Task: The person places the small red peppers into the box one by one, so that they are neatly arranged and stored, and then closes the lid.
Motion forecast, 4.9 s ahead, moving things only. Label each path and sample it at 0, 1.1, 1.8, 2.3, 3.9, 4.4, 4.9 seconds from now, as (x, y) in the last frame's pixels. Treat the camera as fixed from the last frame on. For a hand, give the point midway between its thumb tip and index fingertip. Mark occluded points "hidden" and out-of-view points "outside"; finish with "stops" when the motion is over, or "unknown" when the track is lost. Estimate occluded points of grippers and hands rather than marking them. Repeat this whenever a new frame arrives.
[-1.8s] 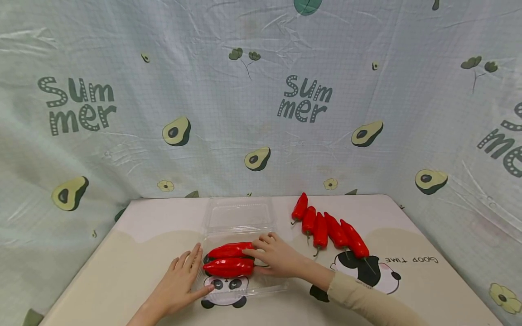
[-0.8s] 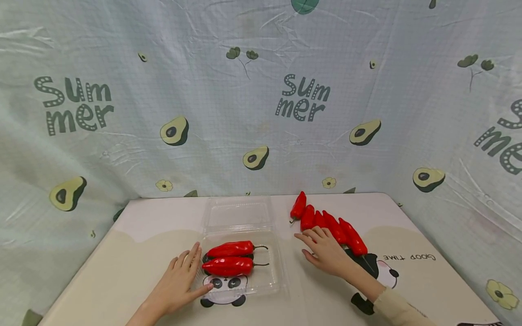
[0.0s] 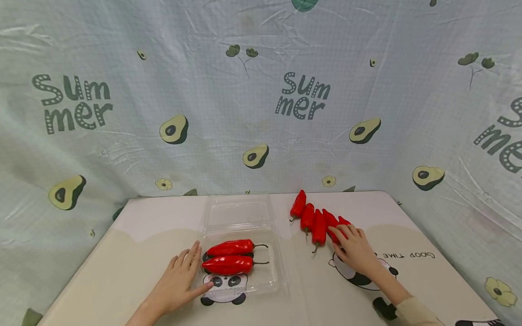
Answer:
small red pepper: (346, 224) (346, 224) (349, 233) stops
right hand: (327, 237) (345, 235) (347, 238) (350, 242) (351, 237) stops

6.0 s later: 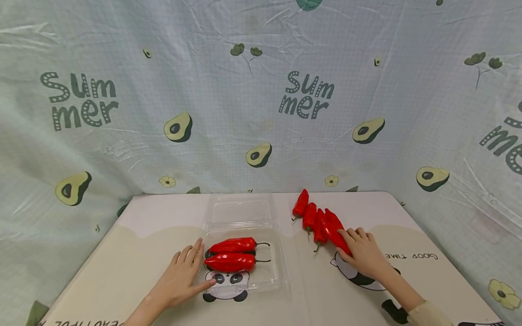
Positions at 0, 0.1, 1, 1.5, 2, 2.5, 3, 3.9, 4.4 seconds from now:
small red pepper: (338, 239) (336, 239) (313, 237) (299, 235) (285, 236) (273, 239) (263, 240) (246, 238) (240, 238)
right hand: (334, 241) (331, 242) (311, 241) (298, 240) (285, 242) (275, 244) (265, 244) (250, 240) (244, 240)

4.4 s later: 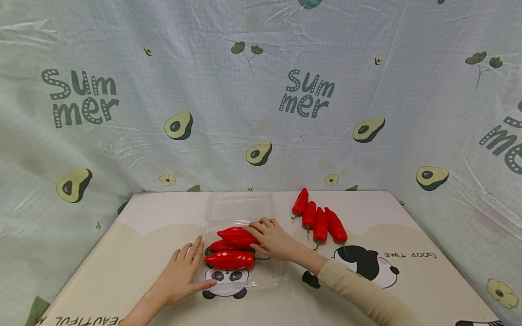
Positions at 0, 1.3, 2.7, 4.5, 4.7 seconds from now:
small red pepper: (240, 236) (230, 242) (229, 242) (230, 249) (229, 257)
right hand: (244, 238) (233, 242) (236, 245) (239, 249) (239, 253)

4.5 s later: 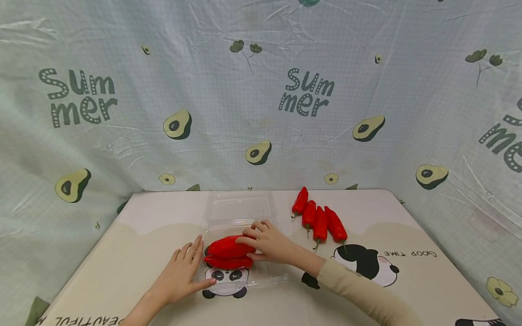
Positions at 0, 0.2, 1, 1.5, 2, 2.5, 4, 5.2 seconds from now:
small red pepper: (230, 249) (229, 256) (231, 267) (229, 273) stops
right hand: (239, 248) (239, 253) (237, 266) (237, 273) (237, 273) (237, 273) (283, 247) (326, 223)

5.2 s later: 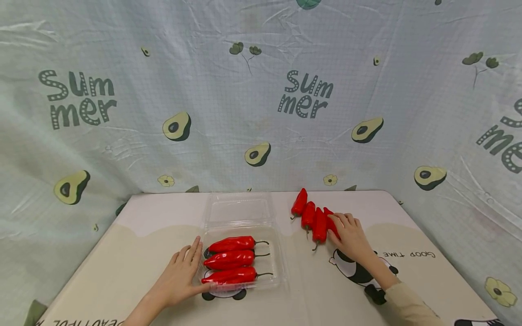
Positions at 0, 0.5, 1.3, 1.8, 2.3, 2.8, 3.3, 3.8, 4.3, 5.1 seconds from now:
small red pepper: (330, 221) (330, 221) (330, 223) (331, 222) (332, 222) (335, 220) (335, 221) (330, 221) (315, 225) (295, 225)
right hand: (325, 224) (332, 220) (327, 224) (330, 227) (333, 227) (336, 225) (336, 222) (329, 223) (317, 227) (298, 228)

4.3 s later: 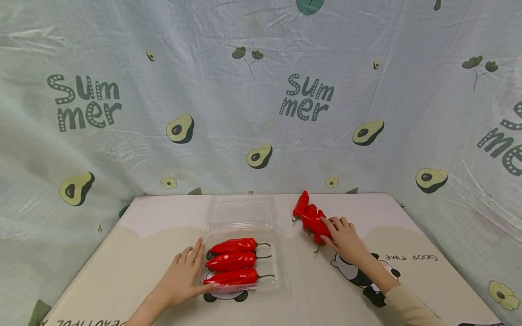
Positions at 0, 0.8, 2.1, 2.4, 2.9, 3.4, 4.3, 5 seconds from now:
small red pepper: (316, 226) (296, 225) (265, 235) (258, 236) (247, 237) (239, 241) (234, 241) (232, 249)
right hand: (318, 229) (299, 230) (268, 239) (262, 239) (252, 241) (244, 242) (237, 242) (236, 248)

